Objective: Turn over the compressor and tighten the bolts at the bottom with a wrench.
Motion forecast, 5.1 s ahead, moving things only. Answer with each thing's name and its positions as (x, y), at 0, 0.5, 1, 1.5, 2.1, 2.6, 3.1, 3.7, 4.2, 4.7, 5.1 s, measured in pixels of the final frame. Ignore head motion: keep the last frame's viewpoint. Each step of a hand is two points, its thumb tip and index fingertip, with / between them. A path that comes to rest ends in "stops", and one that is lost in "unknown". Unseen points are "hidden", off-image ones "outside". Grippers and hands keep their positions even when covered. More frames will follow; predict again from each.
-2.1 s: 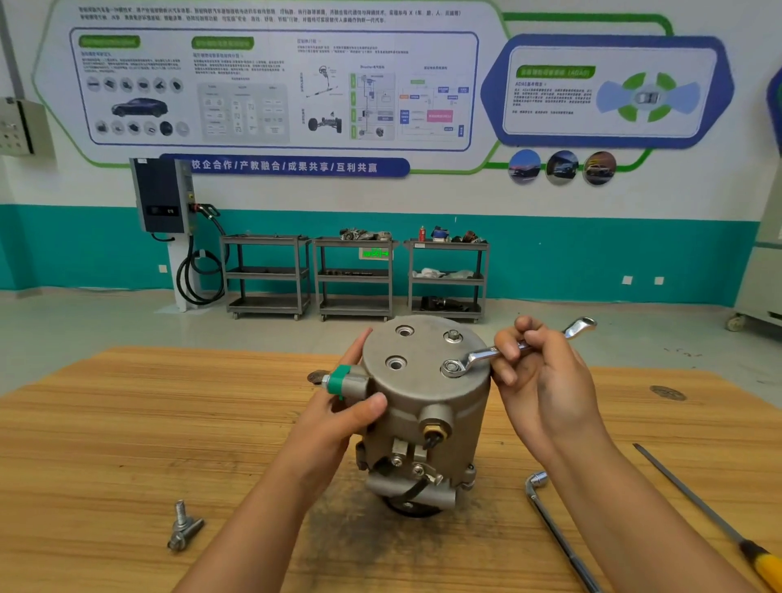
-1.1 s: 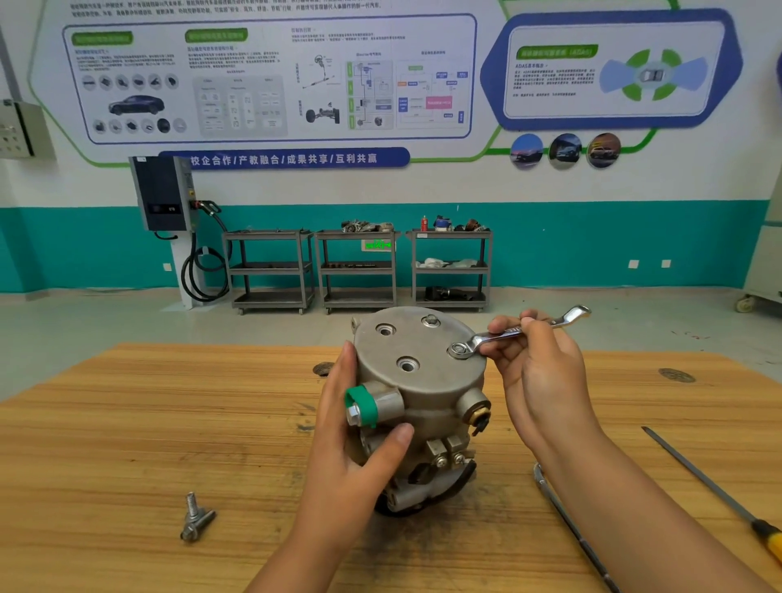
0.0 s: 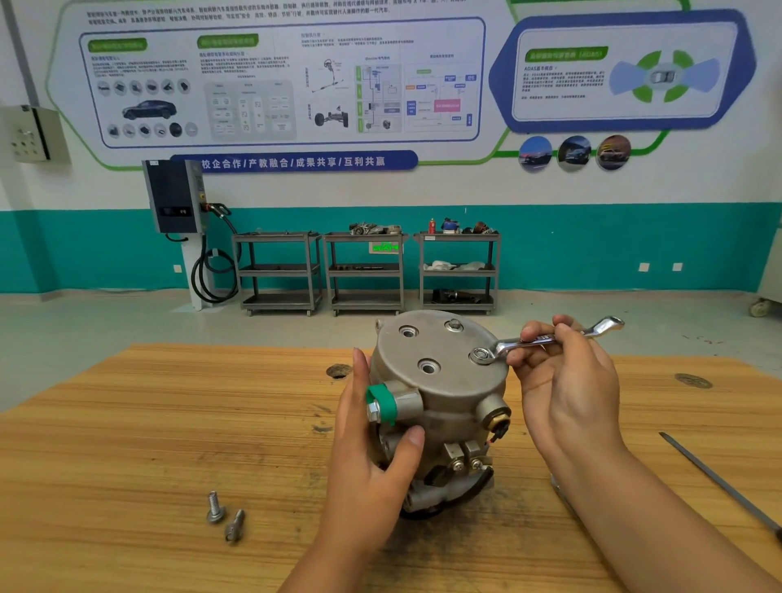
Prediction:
chrome double ring wrench: (547, 339) (662, 277) (520, 334) (546, 318) (532, 338) (522, 346) (517, 348) (528, 333) (590, 291) (544, 316) (549, 334)
short steel bolt: (235, 526) (235, 526) (235, 526) (235, 526) hidden hidden hidden hidden (472, 355) (475, 358) (481, 359)
left hand: (418, 428)/(358, 357) (423, 437)/(355, 358) (402, 437)/(339, 365) (342, 400)/(364, 390) (285, 464)/(297, 430) (306, 382)/(308, 363) (475, 336)/(479, 320) (476, 350)/(480, 341) (467, 356)/(478, 325) (459, 353)/(434, 321) (460, 450)/(369, 331)
right hand: (554, 324)/(552, 315) (660, 261)/(661, 259) (501, 326)/(486, 329) (514, 322)/(492, 334) (508, 332)/(479, 327) (498, 337)/(477, 320) (496, 340)/(475, 323) (507, 322)/(487, 310) (580, 274)/(574, 274) (546, 293)/(542, 299) (553, 314)/(556, 319)

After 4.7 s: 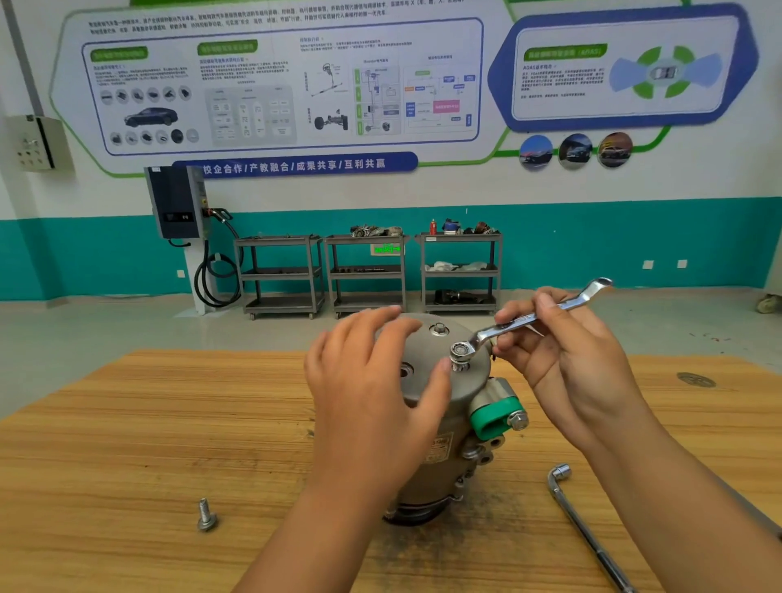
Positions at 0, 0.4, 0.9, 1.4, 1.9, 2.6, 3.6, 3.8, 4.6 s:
grey metal compressor: (439, 416) (424, 413) (423, 414) stops
chrome double ring wrench: (533, 317) (539, 334) (567, 366) (562, 384) (510, 409) (413, 391) (523, 323) (529, 328) (505, 420)
short steel bolt: (461, 361) (469, 362) (469, 361) (456, 361) (467, 346) (467, 343) (460, 353) stops
left hand: (444, 356)/(421, 323) (446, 455)/(355, 334) (448, 471)/(386, 359) (432, 473)/(375, 363) (420, 464)/(376, 381) (468, 473)/(398, 385) (447, 475)/(366, 378) (448, 476)/(363, 376) (456, 470)/(370, 374)
right hand: (535, 293)/(530, 300) (543, 315)/(545, 319) (568, 327)/(563, 359) (539, 349)/(531, 374) (473, 362)/(477, 380) (434, 371)/(419, 351) (521, 313)/(522, 306) (525, 323)/(527, 318) (461, 380)/(468, 390)

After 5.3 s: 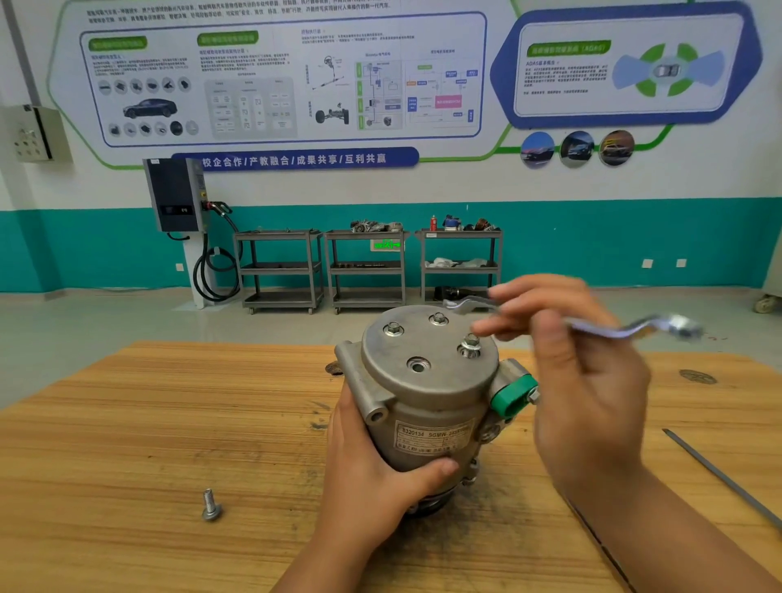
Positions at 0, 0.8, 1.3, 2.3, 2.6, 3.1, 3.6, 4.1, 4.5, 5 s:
chrome double ring wrench: (574, 324) (549, 330) (534, 407) (599, 292) (554, 306) (539, 311) (554, 332) (566, 350) (574, 372) (501, 404)
right hand: (536, 294)/(498, 305) (550, 314)/(544, 321) (499, 367)/(485, 374) (574, 275)/(576, 263) (543, 294)/(538, 284) (536, 298)/(524, 295) (532, 323)/(529, 317) (537, 332)/(526, 316) (538, 336)/(514, 327) (468, 359)/(467, 354)

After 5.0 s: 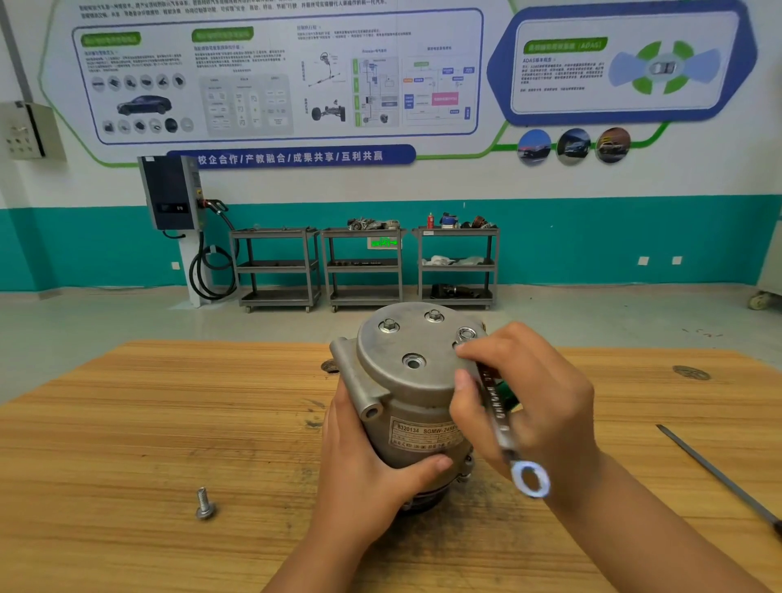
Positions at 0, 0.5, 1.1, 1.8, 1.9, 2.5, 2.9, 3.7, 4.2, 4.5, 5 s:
chrome double ring wrench: (494, 401) (420, 383) (549, 294) (566, 361) (565, 366) (434, 407) (545, 330) (534, 312) (559, 334) (562, 361) (523, 401)
left hand: (460, 454)/(368, 359) (456, 454)/(386, 379) (453, 464)/(365, 366) (456, 464)/(366, 361) (456, 463)/(366, 363) (450, 441)/(376, 366) (455, 464)/(366, 363) stops
right hand: (460, 356)/(459, 350) (428, 361)/(416, 351) (560, 277)/(549, 274) (566, 323)/(551, 326) (562, 328)/(550, 328) (421, 384)/(412, 369) (496, 313)/(475, 308) (549, 294)/(538, 297) (557, 310)/(555, 318) (547, 318)/(538, 338) (486, 351)/(481, 366)

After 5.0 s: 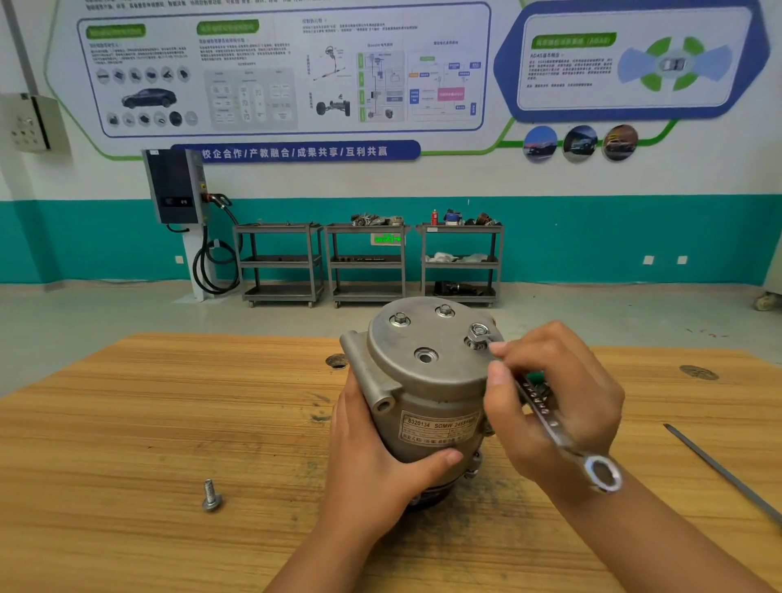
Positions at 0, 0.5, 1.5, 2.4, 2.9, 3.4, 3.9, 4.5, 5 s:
chrome double ring wrench: (535, 397) (438, 378) (551, 310) (574, 384) (590, 354) (572, 344) (550, 397) (444, 371) (564, 292)
left hand: (463, 460)/(371, 354) (466, 451)/(389, 369) (463, 462)/(371, 353) (462, 460)/(374, 357) (462, 461)/(374, 350) (459, 461)/(371, 350) (465, 461)/(372, 347) (465, 453)/(389, 365) (460, 459)/(374, 353)
right hand: (499, 347)/(492, 362) (452, 357)/(424, 344) (561, 298)/(550, 284) (573, 322)/(542, 350) (603, 294)/(545, 335) (566, 294)/(547, 332) (501, 349)/(500, 360) (458, 342)/(435, 334) (573, 274)/(582, 251)

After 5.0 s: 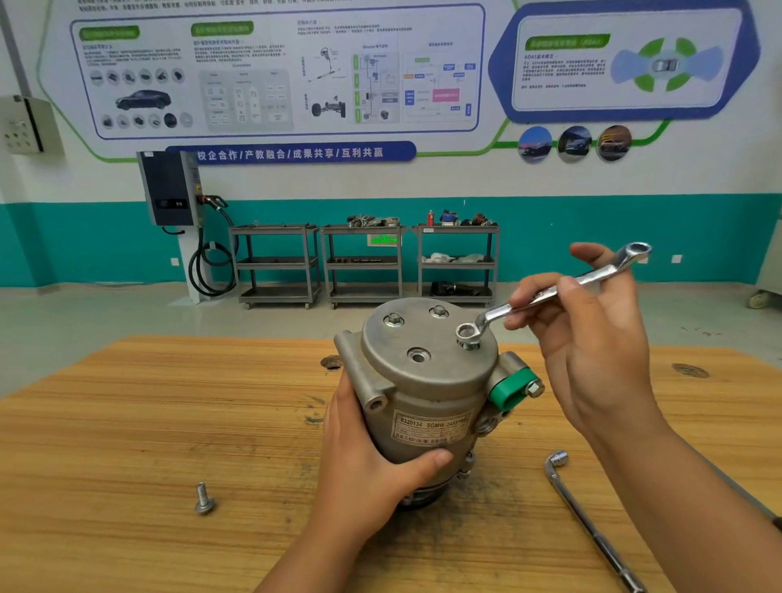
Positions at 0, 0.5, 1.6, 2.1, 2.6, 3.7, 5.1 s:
chrome double ring wrench: (552, 292) (535, 316) (501, 402) (443, 383) (550, 321) (529, 313) (566, 364)
left hand: (451, 459)/(367, 355) (451, 462)/(366, 357) (453, 456)/(371, 359) (454, 452)/(383, 367) (453, 460)/(365, 353) stops
right hand: (561, 274)/(570, 251) (545, 308)/(556, 301) (469, 342)/(478, 372) (451, 356)/(441, 348) (497, 311)/(481, 307) (535, 298)/(517, 304) (534, 329)/(540, 338)

